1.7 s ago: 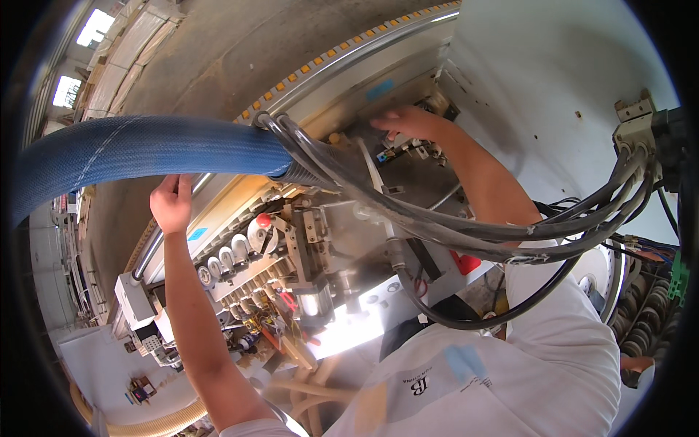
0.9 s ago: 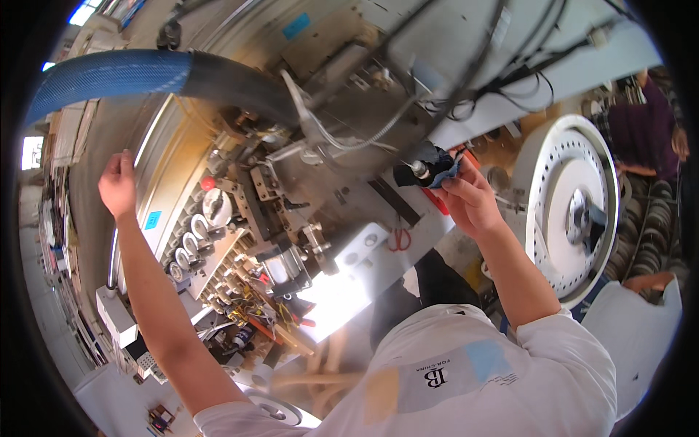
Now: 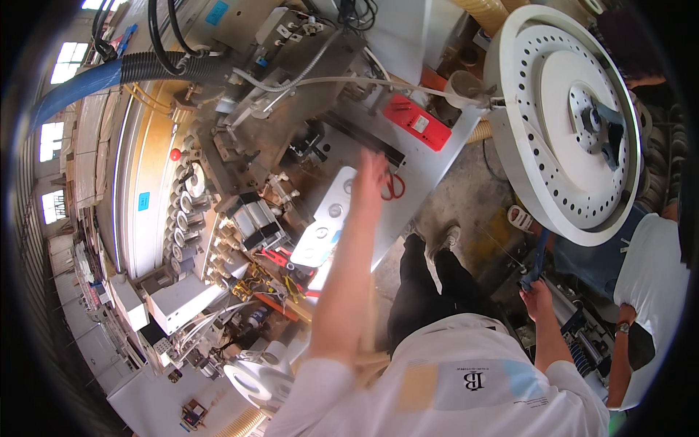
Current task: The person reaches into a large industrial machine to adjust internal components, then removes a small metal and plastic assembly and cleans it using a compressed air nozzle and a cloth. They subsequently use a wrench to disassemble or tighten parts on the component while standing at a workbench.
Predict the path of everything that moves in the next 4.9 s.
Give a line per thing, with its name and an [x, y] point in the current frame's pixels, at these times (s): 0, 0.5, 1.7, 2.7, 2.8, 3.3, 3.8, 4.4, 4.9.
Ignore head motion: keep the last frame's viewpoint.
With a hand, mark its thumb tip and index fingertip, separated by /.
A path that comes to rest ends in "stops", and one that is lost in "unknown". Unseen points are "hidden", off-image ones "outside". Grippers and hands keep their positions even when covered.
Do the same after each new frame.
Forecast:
metal valve fitting wrapped in a dark rag: [529, 281] [496, 246] [480, 233] [473, 242] [472, 244] [461, 252] [463, 253] [462, 250] [464, 274]
left hand: [363, 154]/[380, 152] [354, 328]/[345, 326] [477, 256]/[472, 255] [470, 259]/[461, 255] [472, 261]/[464, 256] [462, 263]/[457, 253] [458, 268]/[456, 249] [458, 265]/[456, 245] [458, 289]/[461, 264]
right hand: [532, 284]/[532, 277] [505, 256]/[502, 245] [487, 253]/[492, 239] [485, 254]/[486, 243] [485, 257]/[487, 243] [480, 252]/[481, 241] [482, 244]/[483, 248] [484, 253]/[483, 233] [495, 271]/[491, 259]

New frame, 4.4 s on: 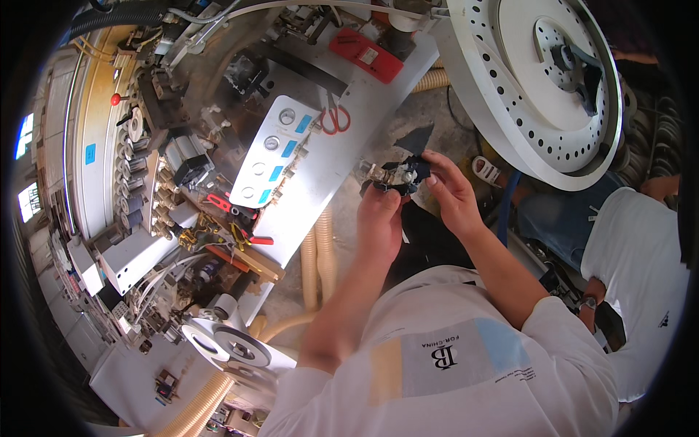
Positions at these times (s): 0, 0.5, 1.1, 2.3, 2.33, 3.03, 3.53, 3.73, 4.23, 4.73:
metal valve fitting wrapped in a dark rag: [400, 175] [400, 201] [394, 179] [388, 171] [387, 170] [368, 176] [415, 194] [433, 201] [432, 227] [420, 226]
screwdriver with red and black handle: hidden hidden hidden hidden hidden [242, 237] [297, 238] [322, 241] [329, 253] [341, 238]
left hand: [392, 191]/[393, 171] [389, 217]/[397, 189] [396, 197]/[390, 177] [297, 226]/[304, 229] [285, 226]/[290, 228] [241, 240]/[245, 237] [281, 254]/[276, 233] [303, 255]/[300, 234] [307, 267]/[310, 246] [309, 248]/[313, 229]
right hand: [428, 180]/[426, 157] [441, 200]/[432, 182] [412, 202]/[413, 178] [396, 179]/[392, 166] [396, 177]/[393, 165] [372, 186]/[377, 159] [421, 214]/[418, 185] [436, 222]/[435, 193] [433, 248]/[433, 217] [421, 243]/[420, 225]

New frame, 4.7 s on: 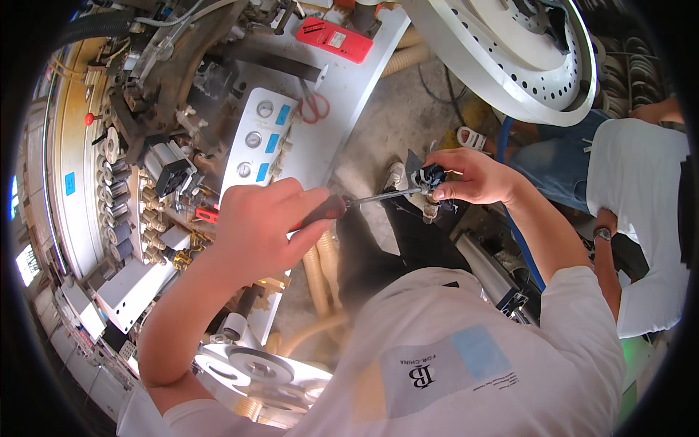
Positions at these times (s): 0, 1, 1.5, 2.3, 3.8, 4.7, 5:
metal valve fitting wrapped in a dark rag: [428, 182] [469, 129] [439, 136] [429, 131] [421, 143] stops
screwdriver with red and black handle: [347, 204] [204, 217] [355, 219] [353, 231] [349, 246] [343, 249] [340, 251]
left hand: [314, 223]/[315, 200] [203, 225]/[204, 215] [346, 242]/[350, 228] [349, 251]/[349, 231] [342, 270]/[340, 250] [333, 275]/[332, 251] [333, 275]/[328, 253]
right hand: [434, 199]/[427, 182] [485, 119]/[470, 114] [455, 123]/[443, 122] [446, 117]/[427, 116] [436, 123]/[418, 125] stops

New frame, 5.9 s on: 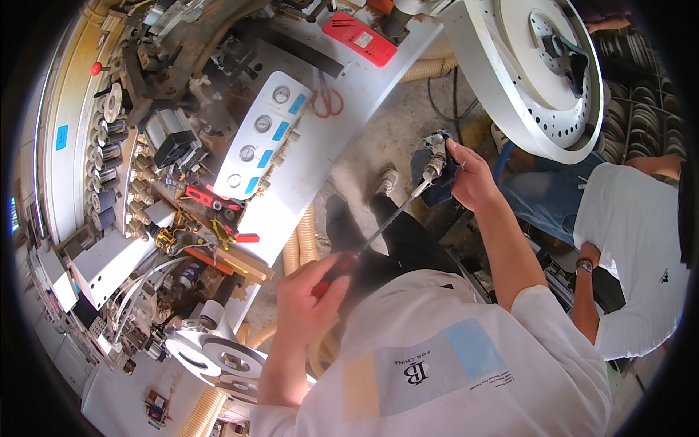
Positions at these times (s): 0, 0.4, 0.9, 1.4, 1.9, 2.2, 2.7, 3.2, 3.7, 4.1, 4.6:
metal valve fitting wrapped in a dark rag: [436, 160] [435, 159] [435, 161] [433, 163] [442, 163] [452, 164] [475, 169] [483, 172] stops
screwdriver with red and black handle: [355, 255] [354, 254] [355, 256] [358, 258] [364, 254] [384, 267] [397, 255] [408, 255] stops
left hand: [345, 279]/[341, 254] [340, 281]/[339, 254] [342, 284]/[341, 256] [342, 286]/[345, 259] [350, 285]/[348, 257] [364, 294]/[361, 262] [385, 285]/[376, 252] [398, 287]/[384, 254] [396, 290]/[389, 258] [397, 291]/[380, 259] [389, 292]/[390, 259]
right hand: [453, 140]/[436, 144] [454, 140]/[436, 143] [452, 141]/[435, 147] [448, 145]/[430, 150] [457, 147]/[441, 154] [465, 150]/[450, 155] [486, 157]/[468, 158] [496, 162]/[476, 158] [500, 163]/[486, 161] stops

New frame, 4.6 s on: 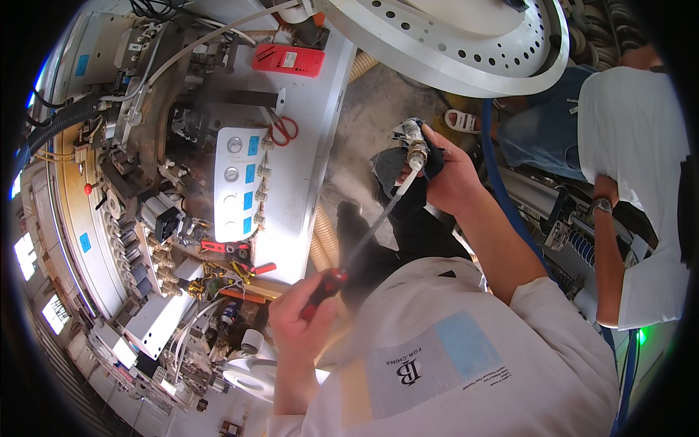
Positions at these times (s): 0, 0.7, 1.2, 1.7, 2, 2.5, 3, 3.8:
metal valve fitting wrapped in a dark rag: [416, 147] [409, 146] [407, 143] [414, 137] [422, 133] [409, 146] [414, 155] [381, 170]
screwdriver with red and black handle: [343, 270] [332, 263] [304, 263] [313, 261] [322, 259] [337, 249] [259, 303] hidden
left hand: [332, 302]/[323, 272] [322, 298]/[316, 271] [313, 298]/[303, 276] [317, 289]/[318, 272] [328, 291]/[325, 269] [336, 275]/[336, 258] [263, 313]/[267, 295] [268, 241]/[269, 234]
right hand: [429, 128]/[411, 139] [425, 124]/[406, 133] [425, 135]/[409, 132] [434, 136]/[418, 124] [444, 127]/[421, 126] [435, 132]/[409, 136] [429, 137]/[418, 144] [396, 166]/[387, 168]

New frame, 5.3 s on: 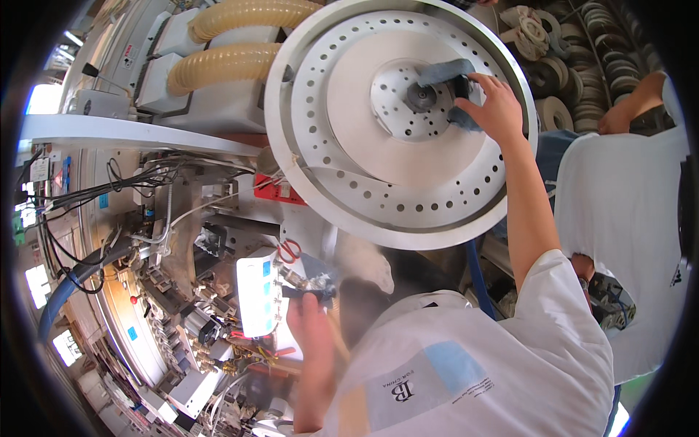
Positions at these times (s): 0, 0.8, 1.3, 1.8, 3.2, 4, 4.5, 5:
metal valve fitting wrapped in a dark rag: [312, 287] [324, 288] [353, 300] [348, 329] [336, 351] [327, 322] [341, 319] [334, 317]
dark navy cloth piece: [461, 96] [554, 54] [374, 273] [376, 324] [366, 335] [359, 319] [371, 316] [371, 316]
left hand: [309, 293]/[309, 284] [319, 294]/[320, 278] [352, 315]/[350, 295] [347, 343]/[347, 324] [331, 362]/[344, 333] [324, 334]/[305, 301] [329, 331]/[334, 315] [330, 333]/[332, 315]
right hand: [464, 96]/[471, 74] [580, 71]/[575, 61] [395, 282]/[388, 278] [375, 337]/[373, 332] [362, 347]/[351, 339] [368, 329]/[354, 318] [373, 326]/[365, 313] [379, 319]/[368, 313]

